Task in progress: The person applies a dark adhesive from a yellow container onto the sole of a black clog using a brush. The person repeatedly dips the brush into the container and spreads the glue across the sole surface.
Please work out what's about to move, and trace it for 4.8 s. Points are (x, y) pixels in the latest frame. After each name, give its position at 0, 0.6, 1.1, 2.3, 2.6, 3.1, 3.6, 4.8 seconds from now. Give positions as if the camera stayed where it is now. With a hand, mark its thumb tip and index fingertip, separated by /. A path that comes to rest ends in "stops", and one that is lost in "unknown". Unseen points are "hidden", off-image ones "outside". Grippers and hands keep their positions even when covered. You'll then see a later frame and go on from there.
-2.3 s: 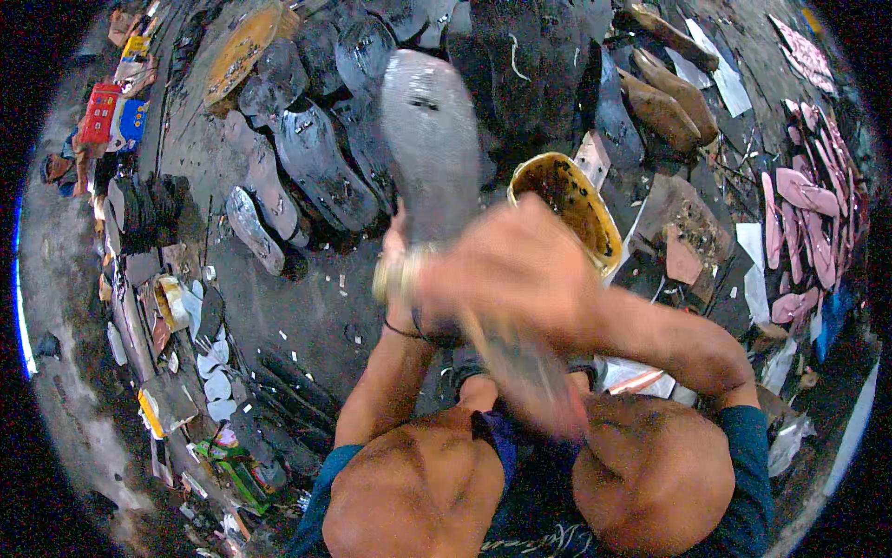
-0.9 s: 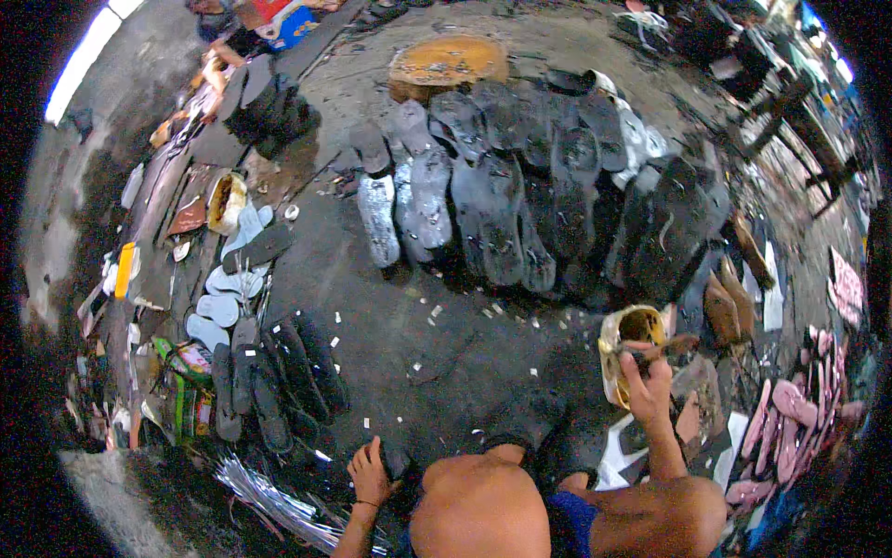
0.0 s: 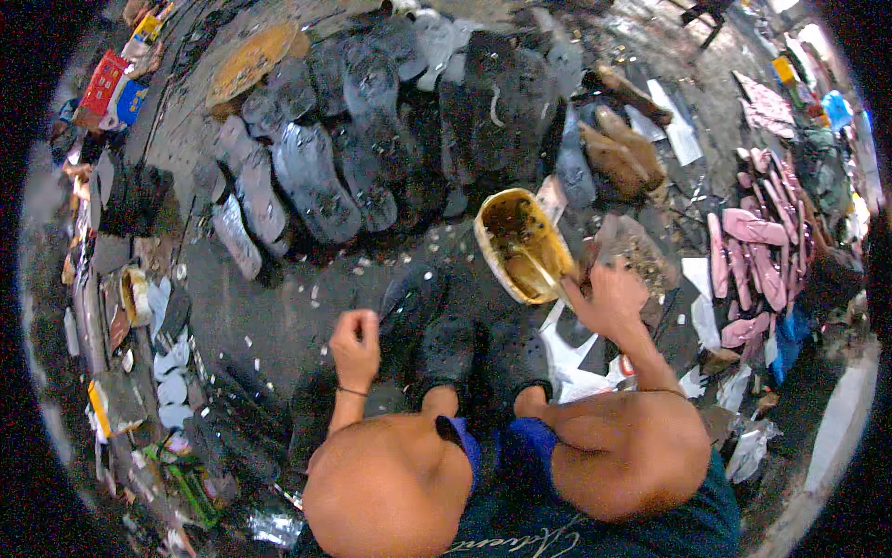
wooden-handled glue brush: (574, 276) (540, 192) (484, 207) (578, 230) (585, 260) (473, 368) (442, 396) (511, 258)
black flip-flop sandal: (408, 310) (436, 299) (395, 299) (383, 322) (377, 277) (356, 220) (382, 220) (295, 256)
left hand: (386, 316)/(378, 309) (400, 240)/(424, 226) (366, 251)/(404, 230) (351, 341)/(380, 335) (357, 281)/(386, 272) (337, 238)/(367, 220) (357, 224)/(389, 211) (266, 283)/(277, 259)
right hand: (568, 284)/(578, 277) (507, 212)/(502, 189) (470, 234)/(466, 214) (553, 246)/(560, 234) (552, 292)/(545, 276) (458, 330)/(432, 301) (442, 320)/(412, 298) (485, 275)/(485, 261)

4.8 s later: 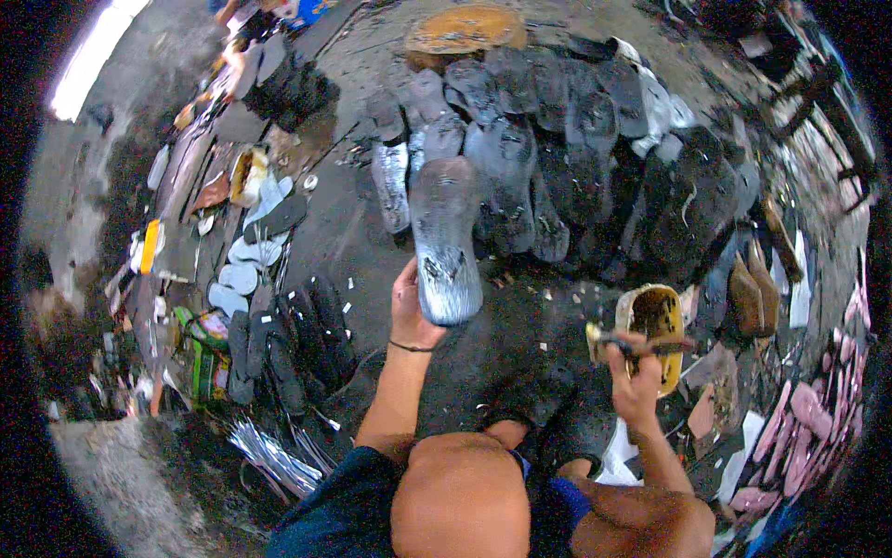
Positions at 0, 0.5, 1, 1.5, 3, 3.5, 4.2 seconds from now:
wooden-handled glue brush: (638, 346) (648, 370) (683, 331) (663, 418) (692, 266) (699, 212) (693, 336)
black flip-flop sandal: (446, 240) (352, 141) stops
black flip-flop sandal: hidden hidden (411, 352) (523, 351) (548, 330) (571, 332) (502, 328)
left hand: (415, 254)/(439, 239) (328, 211)/(338, 204) (407, 379)/(387, 350) (521, 375)/(522, 344) (537, 273)/(574, 271) (554, 275)/(596, 275) (468, 336)/(493, 341)
right hand: (612, 350)/(616, 338) (623, 378)/(626, 370) (669, 332)/(678, 333) (646, 440)/(655, 443) (688, 261)/(694, 246) (664, 246)/(671, 239) (674, 338)/(680, 331)

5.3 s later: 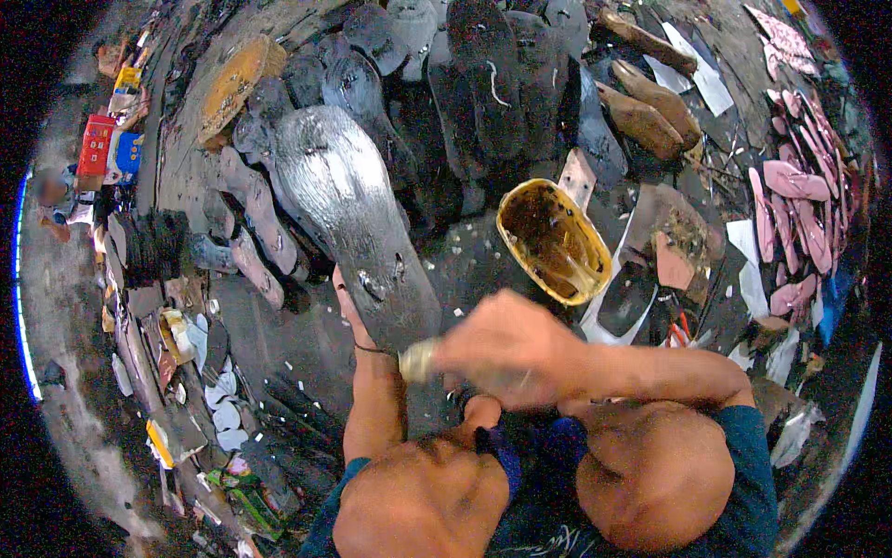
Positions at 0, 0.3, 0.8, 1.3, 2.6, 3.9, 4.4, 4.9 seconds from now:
wooden-handled glue brush: (481, 374) (441, 382) (490, 404) (564, 205) (570, 218) (653, 273) (453, 252) (468, 313)
black flip-flop sandal: (355, 223) (392, 217) (360, 240) (403, 171) (415, 120) stops
black flip-flop sandal: hidden hidden hidden hidden (421, 354) (485, 315) (444, 317) (424, 315)
left hand: (349, 258)/(383, 236) (375, 253)/(415, 233) (350, 262)/(376, 242) (373, 198)/(382, 174) (436, 387)/(416, 380) (502, 342)/(488, 305) (391, 273)/(416, 253) (381, 295)/(408, 272)
right hand: (470, 368)/(431, 349) (446, 342)/(413, 323) (471, 368)/(438, 360) (539, 223)/(539, 209) (570, 231)/(586, 219) (640, 290)/(627, 268) (450, 287)/(432, 263) (442, 318)/(433, 292)

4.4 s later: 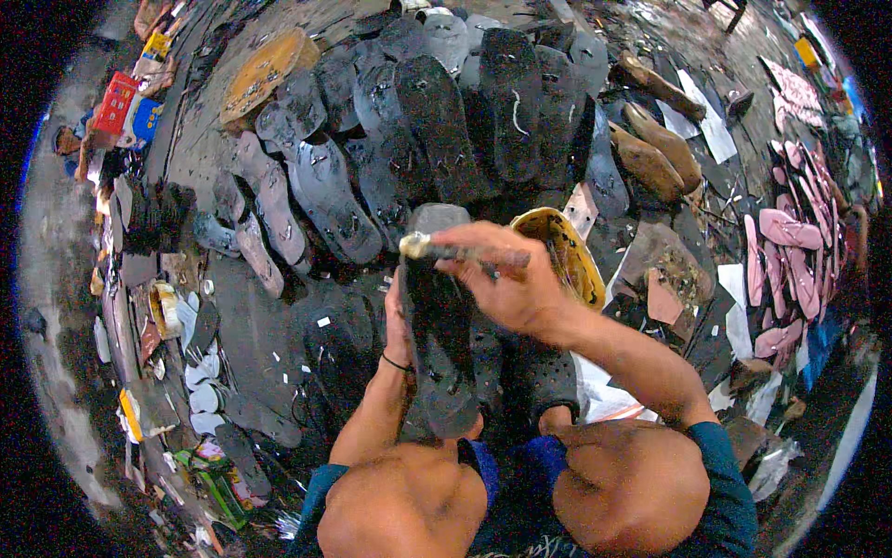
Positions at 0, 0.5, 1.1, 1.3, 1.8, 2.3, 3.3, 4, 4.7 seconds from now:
wooden-handled glue brush: (464, 252) (471, 312) (502, 307) (547, 257) (529, 272) (499, 267) (495, 331) (595, 243) (721, 281)
black flip-flop sandal: (440, 321) (422, 317) (393, 341) (435, 345) (422, 262) (394, 236) (340, 188) (368, 182) (368, 182)
black flip-flop sandal: (334, 356) (334, 356) (334, 356) (334, 356) (334, 356) (334, 356) hidden (338, 389) (429, 328)
left hand: (395, 272)/(421, 256) (381, 293)/(410, 274) (354, 313)/(383, 299) (404, 354)/(430, 351) (387, 275)/(428, 261) (364, 261)/(391, 243) (316, 219)/(338, 200) (366, 414)/(319, 413) (436, 360)/(396, 339)
right hand: (457, 285)/(443, 260) (445, 315)/(440, 289) (496, 325)/(493, 308) (545, 258)/(550, 251) (500, 301)/(503, 272) (462, 323)/(439, 294) (475, 352)/(468, 329) (567, 260)/(580, 247) (708, 297)/(697, 265)

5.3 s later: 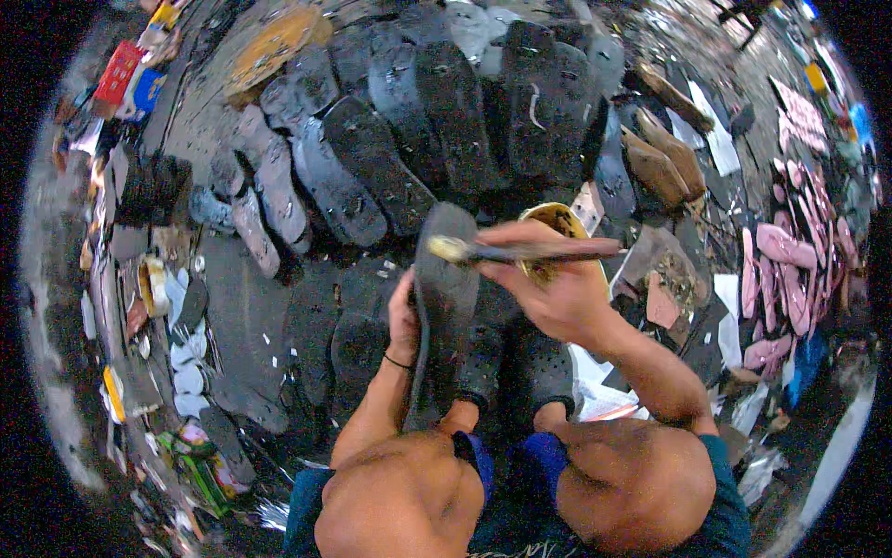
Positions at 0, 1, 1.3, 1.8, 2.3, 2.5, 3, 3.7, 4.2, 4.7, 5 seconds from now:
wooden-handled glue brush: (523, 252) (540, 173) (483, 344) (604, 351) (494, 225) (491, 354) (461, 265) (515, 168) (503, 349) (589, 286) (556, 285)
black flip-flop sandal: (443, 310) (428, 309) (382, 312) (386, 332) (444, 242) (390, 223) (431, 231) (406, 243) (400, 161) hidden hidden
left hand: (406, 274)/(429, 260) (380, 281)/(414, 256) (346, 287)/(369, 268) (371, 351)/(395, 342) (415, 248)/(449, 237) (357, 252)/(408, 234) (392, 249)/(421, 237) (403, 261)/(433, 247) (373, 172)/(408, 158) (372, 193)/(360, 174) (382, 398)/(335, 386)
right hand: (488, 272)/(487, 241) (505, 206)/(506, 188) (481, 343)/(474, 321) (603, 350)/(607, 341) (476, 256)/(469, 235) (477, 355)/(450, 336) (461, 311)/(429, 273) (485, 202)/(484, 177) (482, 370)/(463, 347) (552, 303)/(559, 285) (530, 302)/(533, 282)

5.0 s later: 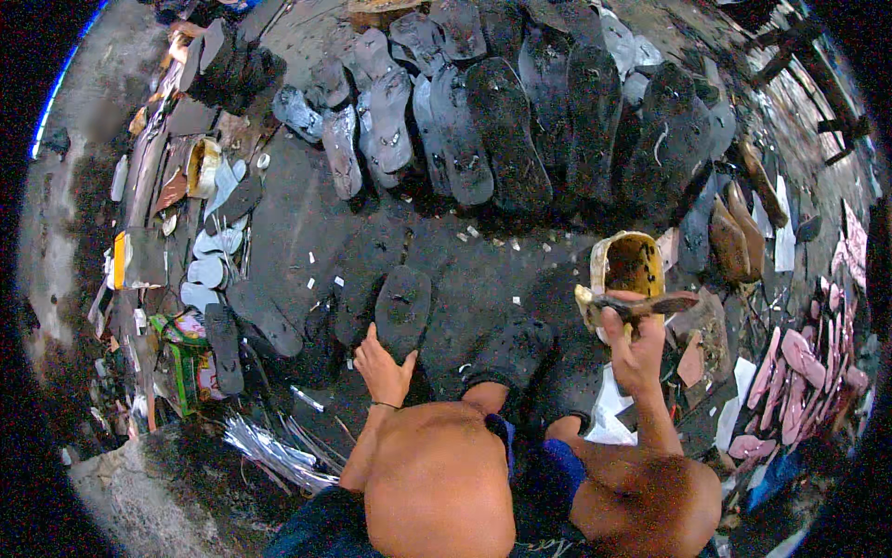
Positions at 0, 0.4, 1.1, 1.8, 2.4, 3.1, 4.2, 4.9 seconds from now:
wooden-handled glue brush: (634, 306) (652, 278) (696, 313) (668, 194) (658, 195) (658, 277) (587, 328) (573, 376)
black flip-flop sandal: (401, 314) (441, 303) (524, 283) (570, 285) (573, 289) (472, 281) (517, 175) (595, 193)
left hand: (410, 355)/(370, 327) (435, 337)/(413, 305) (534, 302)/(536, 261) (511, 238)/(554, 234) (503, 225)/(555, 225) (427, 302)/(460, 302) (470, 193)/(495, 188) (523, 187)/(555, 190)
right hand: (608, 312)/(614, 296) (638, 279)/(649, 274) (701, 312)/(687, 301) (641, 206)/(643, 187) (646, 194)/(647, 179) (646, 281)/(649, 271) (560, 332)/(561, 305) (571, 356)/(565, 321)

